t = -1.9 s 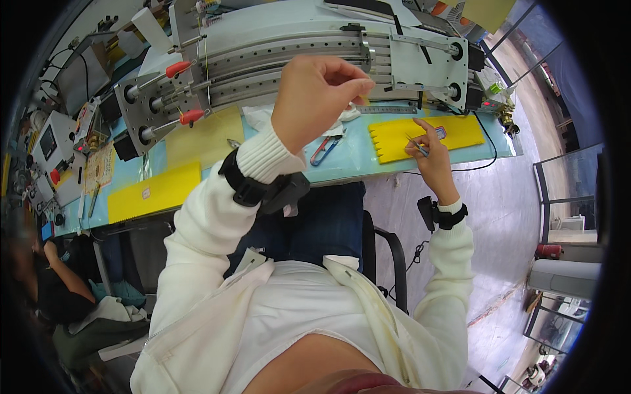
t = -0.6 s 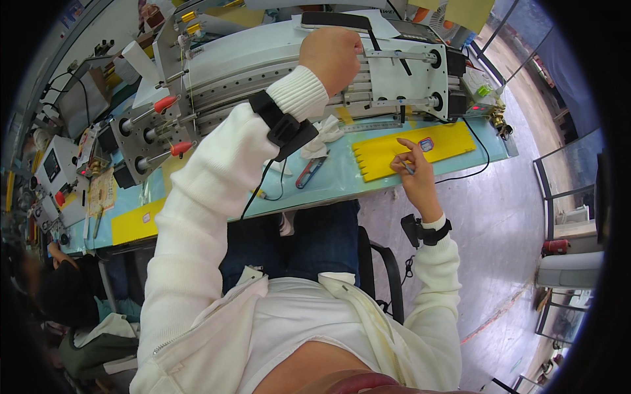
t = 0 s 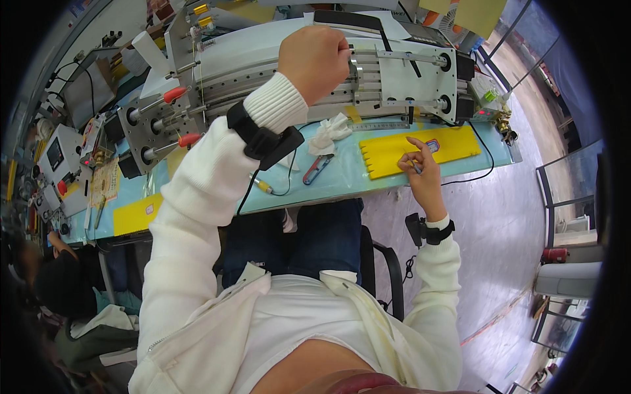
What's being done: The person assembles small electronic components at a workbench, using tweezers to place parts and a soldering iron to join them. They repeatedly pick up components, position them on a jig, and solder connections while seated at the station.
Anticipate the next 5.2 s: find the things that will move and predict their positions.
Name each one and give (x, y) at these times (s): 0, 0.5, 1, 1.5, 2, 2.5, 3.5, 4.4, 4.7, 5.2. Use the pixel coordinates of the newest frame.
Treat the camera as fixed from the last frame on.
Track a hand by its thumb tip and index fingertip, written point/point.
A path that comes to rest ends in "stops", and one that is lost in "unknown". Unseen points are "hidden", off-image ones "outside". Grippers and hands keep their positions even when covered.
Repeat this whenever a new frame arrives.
small metal thread snips: (416, 166) (415, 167) (439, 176) (438, 154) (431, 72) (445, 90) (223, 77) (247, 89) (238, 90) (246, 89)
left hand: (344, 54)/(339, 52) (326, 51)/(321, 51) (205, 131)/(202, 132) (246, 107)/(239, 113) (281, 129)/(274, 126) (183, 130)/(178, 129) (202, 145)/(205, 153) (190, 117)/(190, 118) (193, 115)/(193, 118) (170, 99)/(166, 103)
right hand: (401, 165)/(407, 141) (402, 165)/(407, 141) (414, 167)/(425, 134) (415, 143)/(426, 112) (409, 68)/(422, 45) (426, 78)/(434, 65) (201, 100)/(211, 101) (231, 101)/(230, 85) (220, 102)/(213, 79) (222, 102)/(222, 78)

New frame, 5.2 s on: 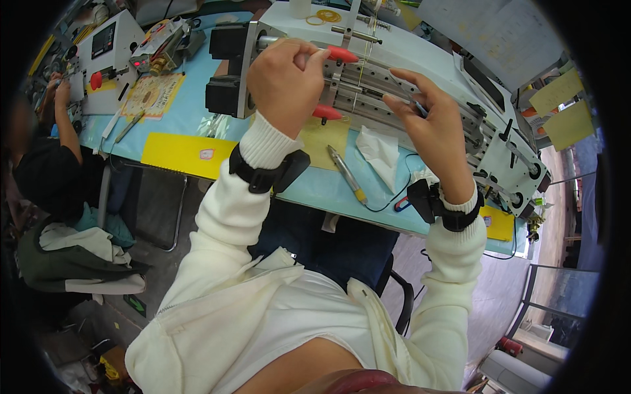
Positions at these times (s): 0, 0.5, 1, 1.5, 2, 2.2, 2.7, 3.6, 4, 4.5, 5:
small metal thread snips: (417, 106) (417, 168) (374, 154) (408, 113) (431, 184) (441, 214) (432, 229) (426, 230) (393, 225) (368, 217) (367, 216)
left hand: (322, 53)/(312, 53) (316, 116)/(315, 125) (356, 224)/(345, 224) (348, 139)/(350, 136) (340, 99)/(330, 103) (296, 99)/(285, 115) (186, 181)/(188, 203) (239, 178)/(240, 172) (267, 173)/(263, 167) (188, 174)/(179, 174) (185, 175)/(182, 172)
right hand: (387, 101)/(394, 75) (393, 163)/(392, 148) (350, 149)/(358, 148) (386, 113)/(398, 102) (402, 171)/(404, 165) (414, 196)/(416, 189) (409, 214)/(410, 210) (401, 215)/(403, 209) (369, 216)/(369, 211) (345, 211)/(345, 207) (344, 211)/(344, 206)

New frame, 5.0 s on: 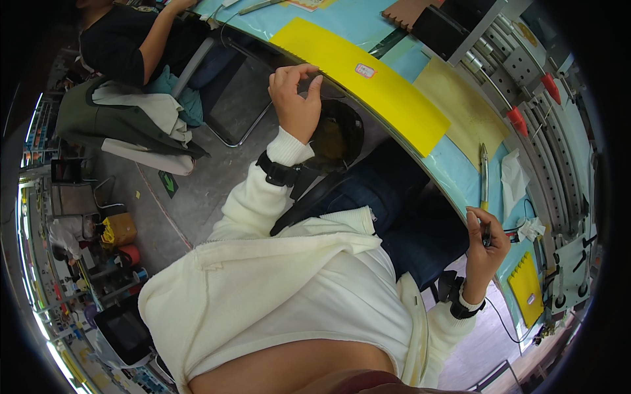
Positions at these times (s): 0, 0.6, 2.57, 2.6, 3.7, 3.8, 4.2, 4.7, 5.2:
small metal thread snips: (485, 232) (484, 226) (534, 174) (533, 171) (517, 188) (516, 187) (525, 201) (582, 160) (572, 149)
silver soldering iron with yellow band: (484, 176) (484, 176) (524, 167) (523, 165) (513, 174) (512, 173) (524, 182) (574, 157) (564, 143)
left hand: (320, 80)/(318, 74) (313, 83)/(329, 73) (506, 158)/(503, 158) (506, 158)/(504, 157) (508, 147)/(510, 140) (507, 148)/(509, 140) (508, 145)/(510, 138) (550, 87)/(547, 73) (545, 119)/(541, 116)
right hand: (469, 214)/(472, 211) (467, 208)/(469, 206) (515, 147)/(515, 138) (513, 146)/(512, 138) (505, 173)/(512, 153) (505, 172)/(512, 151) (518, 182)/(521, 163) (563, 132)/(557, 134) (558, 115)/(553, 104)

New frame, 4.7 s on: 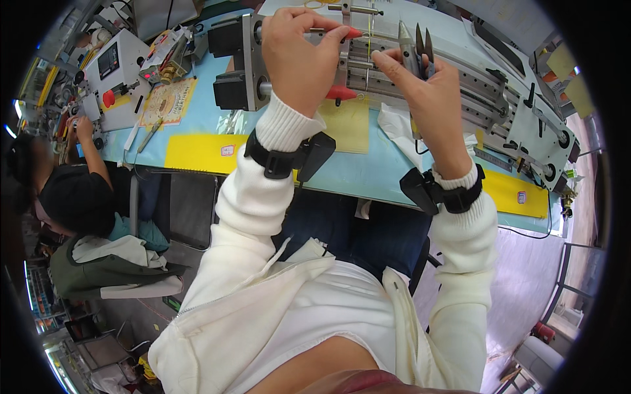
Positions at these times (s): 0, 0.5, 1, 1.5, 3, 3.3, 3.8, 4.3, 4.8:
small metal thread snips: (425, 51) (416, 52) (396, 63) (399, 80) (373, 133) (387, 116) (377, 104) stops
silver soldering iron with yellow band: (409, 61) (398, 59) (383, 68) (387, 76) (377, 154) stops
left hand: (345, 32)/(333, 23) (360, 63)/(354, 66) (368, 48)/(360, 48) (359, 56)/(357, 53) (352, 117)/(352, 109) (353, 109)/(353, 103) (359, 82)/(352, 83) stops
right hand: (378, 56)/(383, 60) (371, 44)/(368, 37) (361, 77)/(358, 76) (375, 75)/(371, 71) (380, 149)/(374, 122) (389, 126)/(384, 97) (387, 123)/(375, 98) stops

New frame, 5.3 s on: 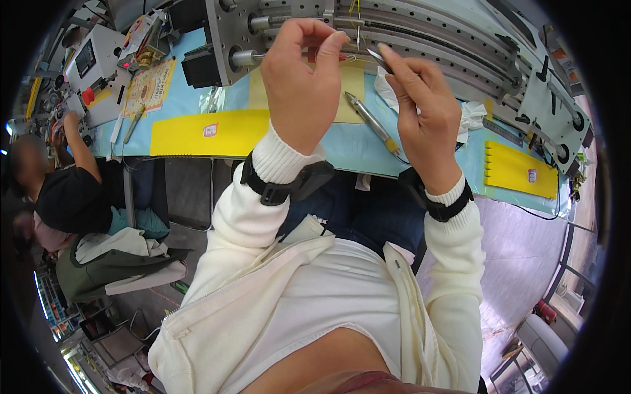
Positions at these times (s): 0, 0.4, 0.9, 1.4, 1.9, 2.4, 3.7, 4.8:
small metal thread snips: (382, 61) (457, 44) (397, 5) (421, 7) (468, 28) hidden (496, 48) outside
left hand: (341, 41)/(331, 33) (318, 5)/outside (347, 1)/(340, 0) (364, 53)/(343, 42) (458, 195)/(450, 166) (464, 198)/(458, 180) (458, 208)/(451, 167) (344, 14)/(336, 15)
right hand: (394, 83)/(381, 50) (451, 63)/(456, 28) (399, 17)/outside (409, 41)/(408, 18) (436, 42)/(436, 6) (411, 70)/(384, 29) (457, 43)/(470, 5) (356, 5)/(357, 8)

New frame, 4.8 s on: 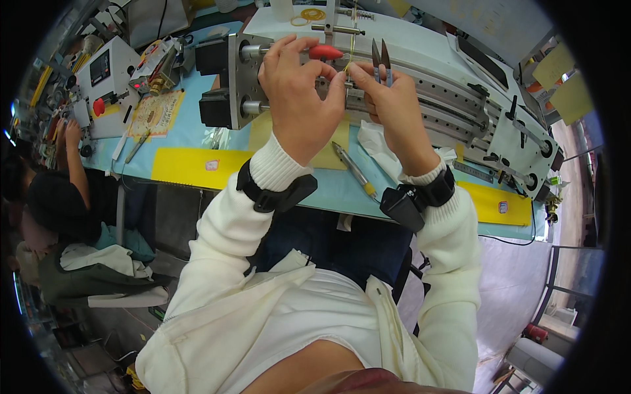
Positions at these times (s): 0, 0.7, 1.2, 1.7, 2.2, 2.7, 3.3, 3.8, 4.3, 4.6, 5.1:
small metal thread snips: (382, 64) (367, 69) (391, 71) (365, 65) (359, 61) (359, 60) (471, 137) (539, 163) (529, 143) (530, 156) (521, 155)
left hand: (338, 78)/(331, 79) (343, 68)/(340, 62) (345, 59)/(338, 57) (332, 58)/(325, 60) (332, 57)/(326, 60) (332, 56)/(326, 60) (310, 44)/(305, 47) (478, 138)/(494, 129) (503, 114)/(496, 108) (499, 104)/(497, 105) (501, 152)/(496, 153)
right hand: (348, 70)/(348, 71) (337, 80)/(335, 88) (381, 87)/(383, 55) (378, 83)/(366, 59) (375, 82)/(361, 58) (382, 87)/(361, 57) (443, 124)/(466, 101) (526, 150)/(550, 139) (519, 133)/(546, 116) (518, 144)/(536, 124) (504, 136)/(525, 115)

